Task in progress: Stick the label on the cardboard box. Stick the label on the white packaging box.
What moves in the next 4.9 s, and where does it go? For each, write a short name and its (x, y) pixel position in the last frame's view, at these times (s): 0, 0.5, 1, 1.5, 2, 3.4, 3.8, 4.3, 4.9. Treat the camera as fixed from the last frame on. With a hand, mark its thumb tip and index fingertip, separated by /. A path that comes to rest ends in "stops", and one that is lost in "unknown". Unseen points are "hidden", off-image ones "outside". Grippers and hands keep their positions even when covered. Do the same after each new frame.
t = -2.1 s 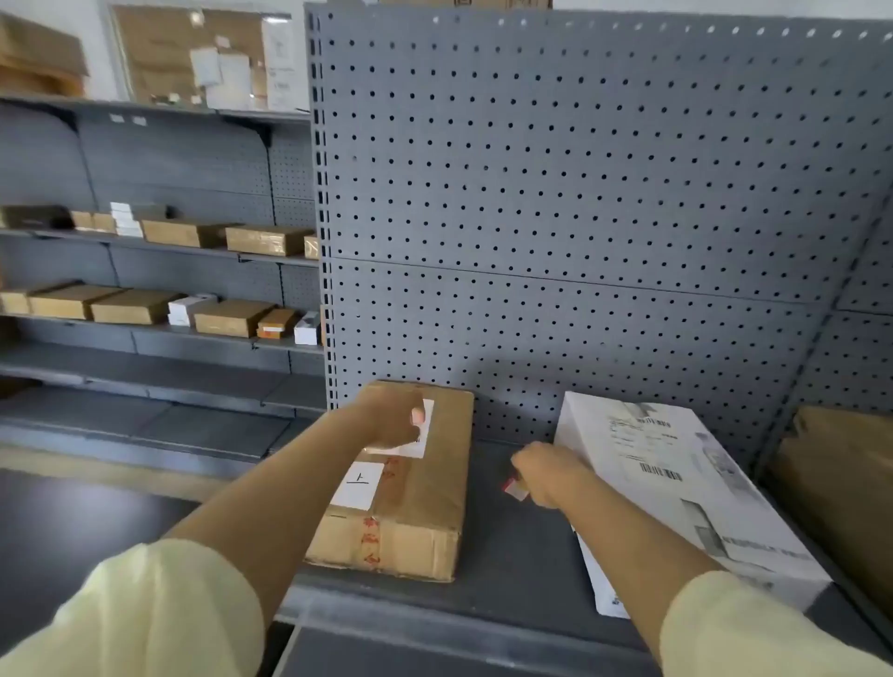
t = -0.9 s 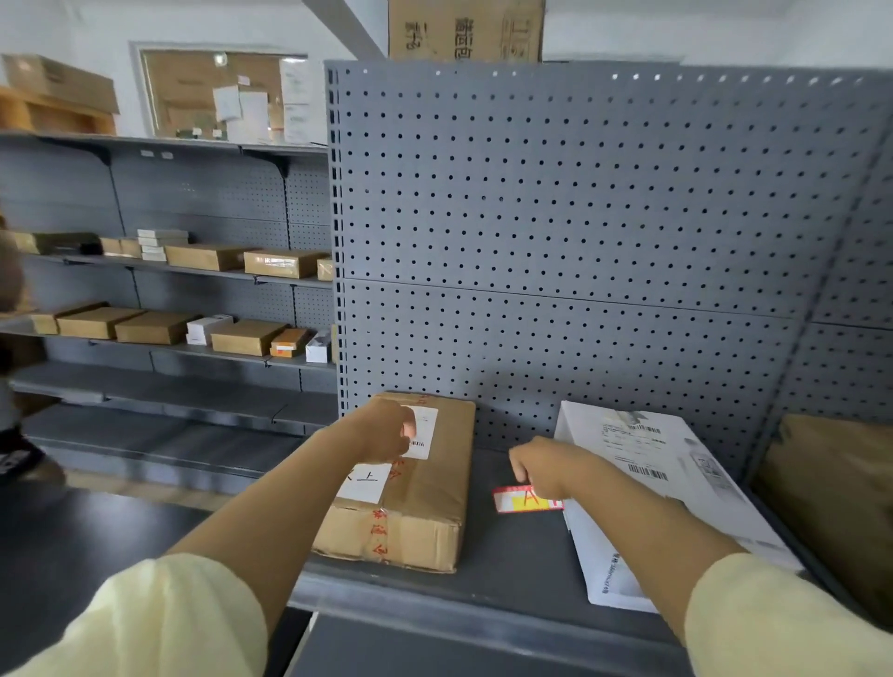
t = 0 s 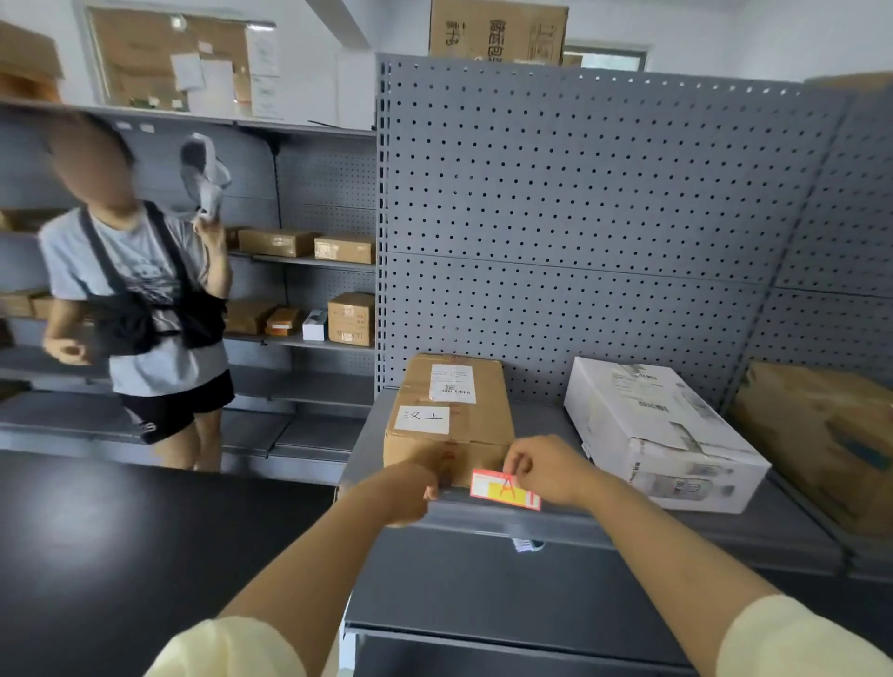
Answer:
red and yellow label marked A: (505, 490) (477, 494) (467, 496) (466, 492) (450, 504) (480, 505) stops
left hand: (415, 493)/(438, 488) (409, 502)/(430, 489) (406, 496)/(416, 484) (394, 506)/(416, 500) (390, 513)/(416, 503) (569, 444)/(574, 440) (808, 501)/(805, 491) outside outside
right hand: (525, 479)/(508, 482) (502, 482)/(482, 486) (490, 477)/(475, 484) (489, 478)/(474, 483) (470, 481)/(454, 489) (698, 484)/(670, 474) outside outside outside

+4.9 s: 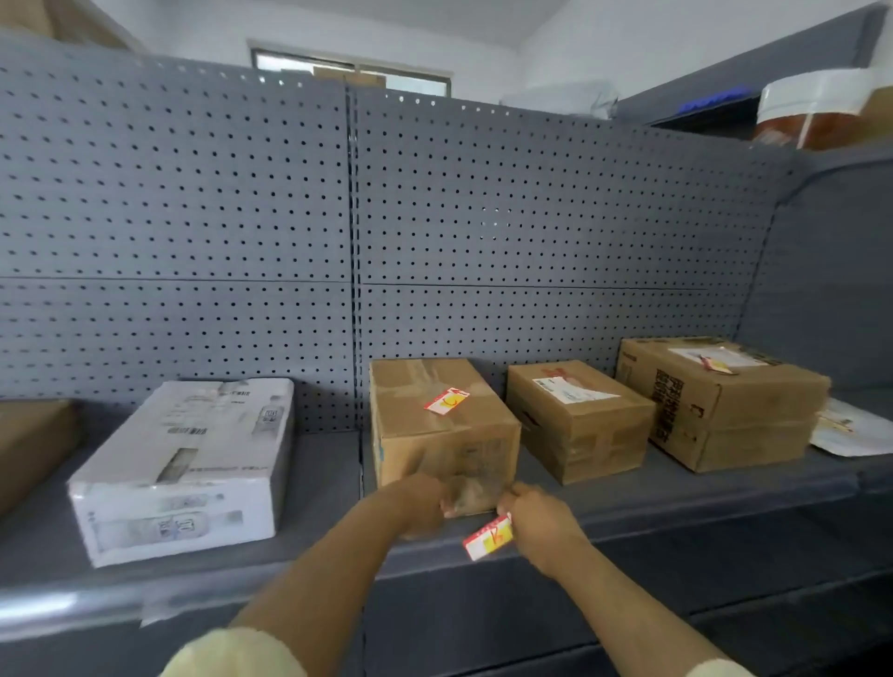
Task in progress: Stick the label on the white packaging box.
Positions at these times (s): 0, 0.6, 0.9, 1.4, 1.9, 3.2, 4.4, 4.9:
red and yellow label marked B: (490, 537) (488, 522) (457, 500) (304, 547) (168, 562) (178, 569) (191, 566) (171, 573)
left hand: (429, 516)/(438, 509) (410, 516)/(420, 510) (400, 534)/(410, 529) (233, 557)/(250, 550) (58, 586)/(91, 581) (97, 609)/(145, 568) (89, 619)/(125, 576) (90, 624)/(130, 577)
right hand: (530, 521)/(509, 506) (523, 494)/(508, 496) (483, 478)/(478, 483) (323, 512)/(315, 517) (201, 531)/(184, 531) (206, 536)/(193, 533) (222, 537)/(204, 538) (202, 542)/(189, 546)

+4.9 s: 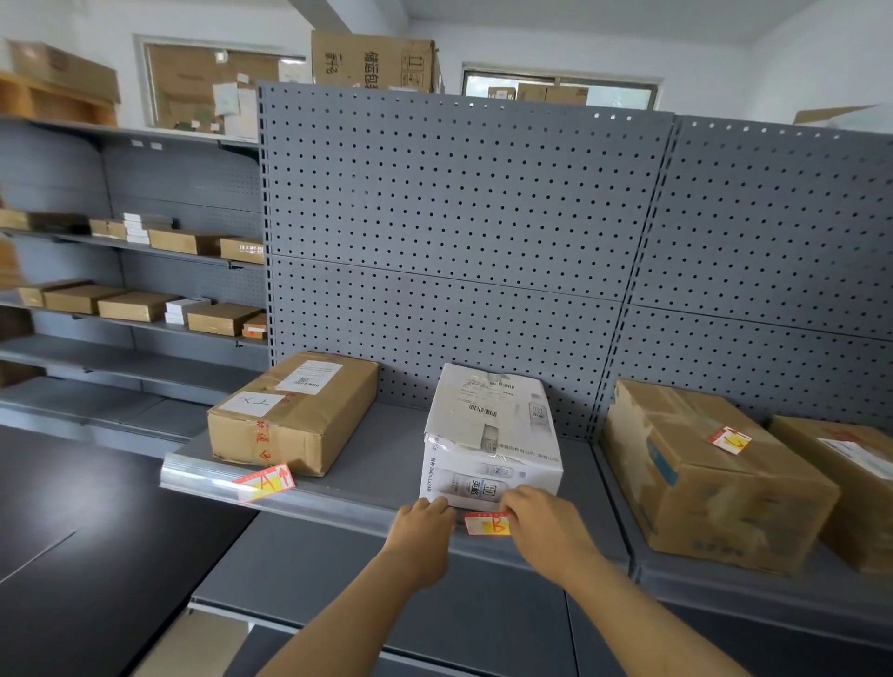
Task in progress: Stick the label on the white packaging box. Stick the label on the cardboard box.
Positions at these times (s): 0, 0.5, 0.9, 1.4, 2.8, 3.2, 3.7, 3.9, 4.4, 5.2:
red and yellow label marked B: (488, 523) (471, 536) (485, 532) stops
red and yellow label marked C: (730, 440) (730, 440) (730, 440) (730, 440) (730, 440) (721, 442) (707, 432) (719, 432) (770, 438) (758, 581)
left hand: (431, 542)/(448, 515) (429, 550)/(448, 518) (400, 517)/(424, 496) (361, 524)/(386, 499) (738, 449)/(729, 444) (715, 424)/(708, 422) (714, 434)/(706, 437) (712, 443)/(701, 437) (744, 472)/(743, 443) (712, 592)/(719, 560)
right hand: (516, 507)/(502, 507) (503, 521)/(481, 501) (468, 484)/(449, 469) (416, 494)/(402, 494) (801, 454)/(789, 451) (752, 426)/(730, 422) (733, 435)/(714, 415) (754, 431)/(726, 410) (815, 450)/(794, 433) (792, 591)/(792, 593)

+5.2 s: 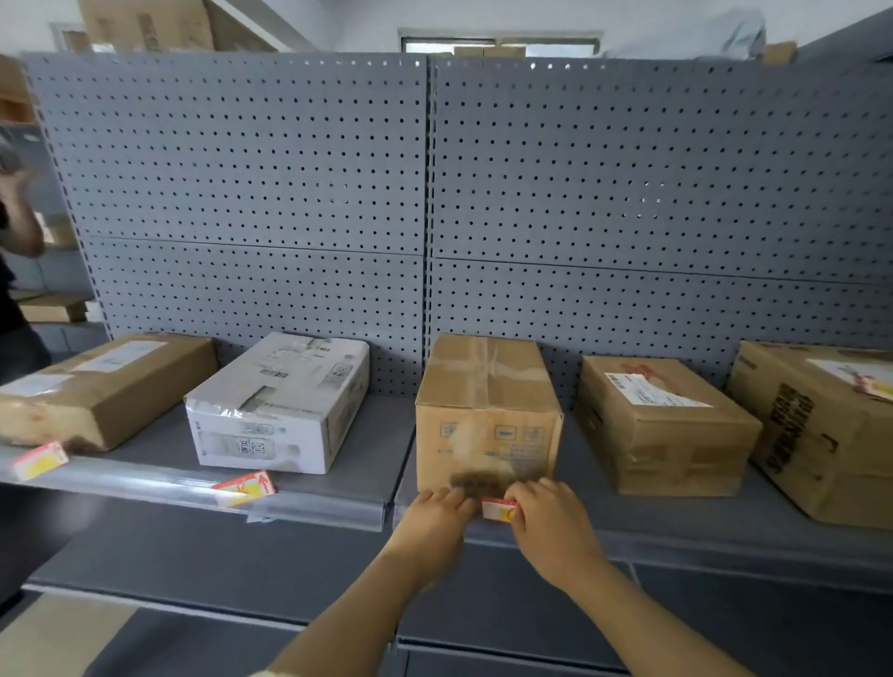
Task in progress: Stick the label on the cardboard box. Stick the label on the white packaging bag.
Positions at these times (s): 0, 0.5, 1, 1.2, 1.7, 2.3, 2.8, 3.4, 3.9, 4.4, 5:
red and yellow label marked C: (501, 511) (493, 524) (481, 525) (491, 520) stops
left hand: (451, 524)/(472, 495) (450, 527)/(464, 509) (444, 485)/(452, 484) (491, 466)/(491, 474) (579, 391)/(589, 378) (713, 415)/(717, 407) outside outside outside outside outside
right hand: (516, 516)/(513, 518) (515, 512)/(495, 501) (503, 527)/(491, 519) (516, 498)/(507, 495) (643, 406)/(626, 392) (785, 449)/(770, 426) outside outside outside outside outside

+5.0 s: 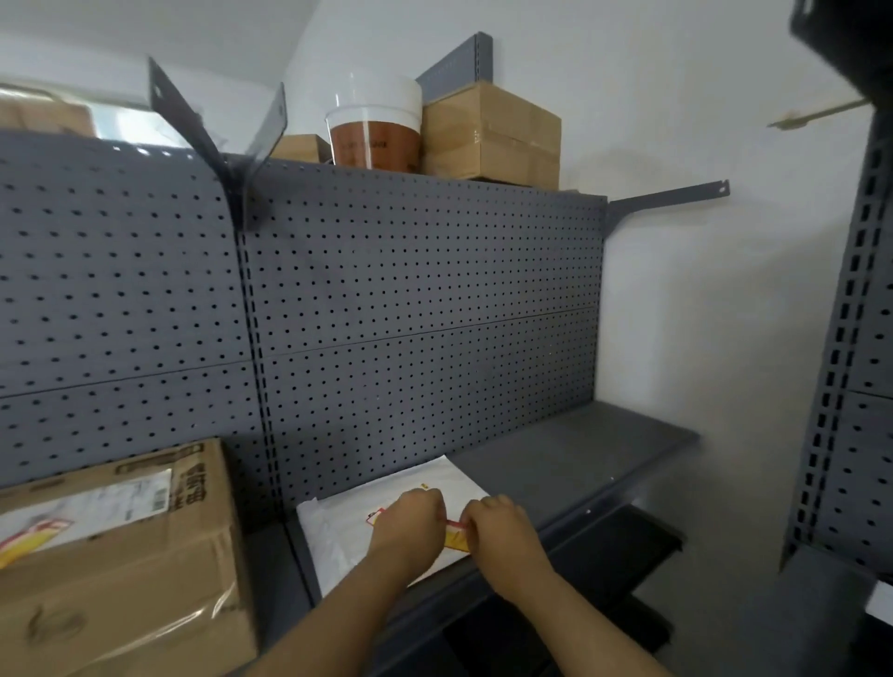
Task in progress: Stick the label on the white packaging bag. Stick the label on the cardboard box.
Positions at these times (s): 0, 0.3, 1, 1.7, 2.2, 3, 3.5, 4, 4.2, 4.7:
red and yellow label marked D: (456, 537) (413, 565) outside outside outside outside outside outside outside outside
left hand: (430, 508)/(436, 516) (384, 548)/(387, 545) outside outside outside outside outside unknown
right hand: (475, 518)/(464, 514) (437, 544)/(422, 547) outside outside outside outside outside outside outside outside

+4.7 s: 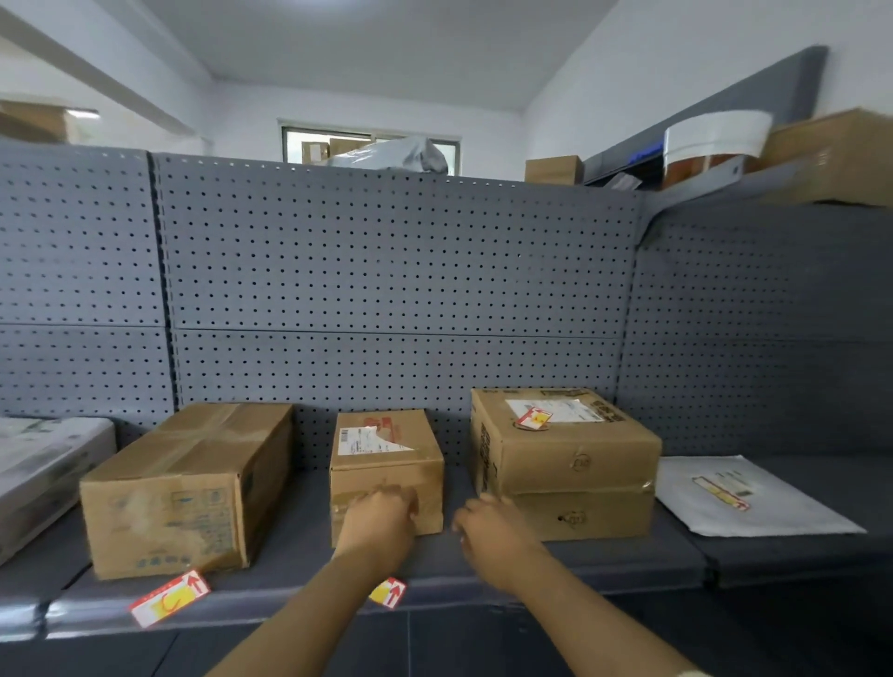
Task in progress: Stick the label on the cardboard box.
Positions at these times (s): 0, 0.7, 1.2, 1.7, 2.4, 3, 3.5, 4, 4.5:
red and yellow label marked E: (533, 417) (533, 417) (530, 420) (541, 414) (603, 458) (598, 565) stops
left hand: (404, 507)/(417, 502) (511, 403)/(513, 397) (505, 391)/(508, 393) (510, 393)/(512, 399) (569, 459)/(567, 450) (569, 585)/(571, 569) (560, 594)/(557, 560) (557, 595)/(555, 557) (560, 590)/(558, 552)
right hand: (471, 533)/(460, 517) (578, 413)/(560, 407) (550, 415)/(520, 405) (551, 403)/(534, 403) (611, 448)/(594, 444) (612, 549)/(597, 555) (615, 545)/(605, 550) stops

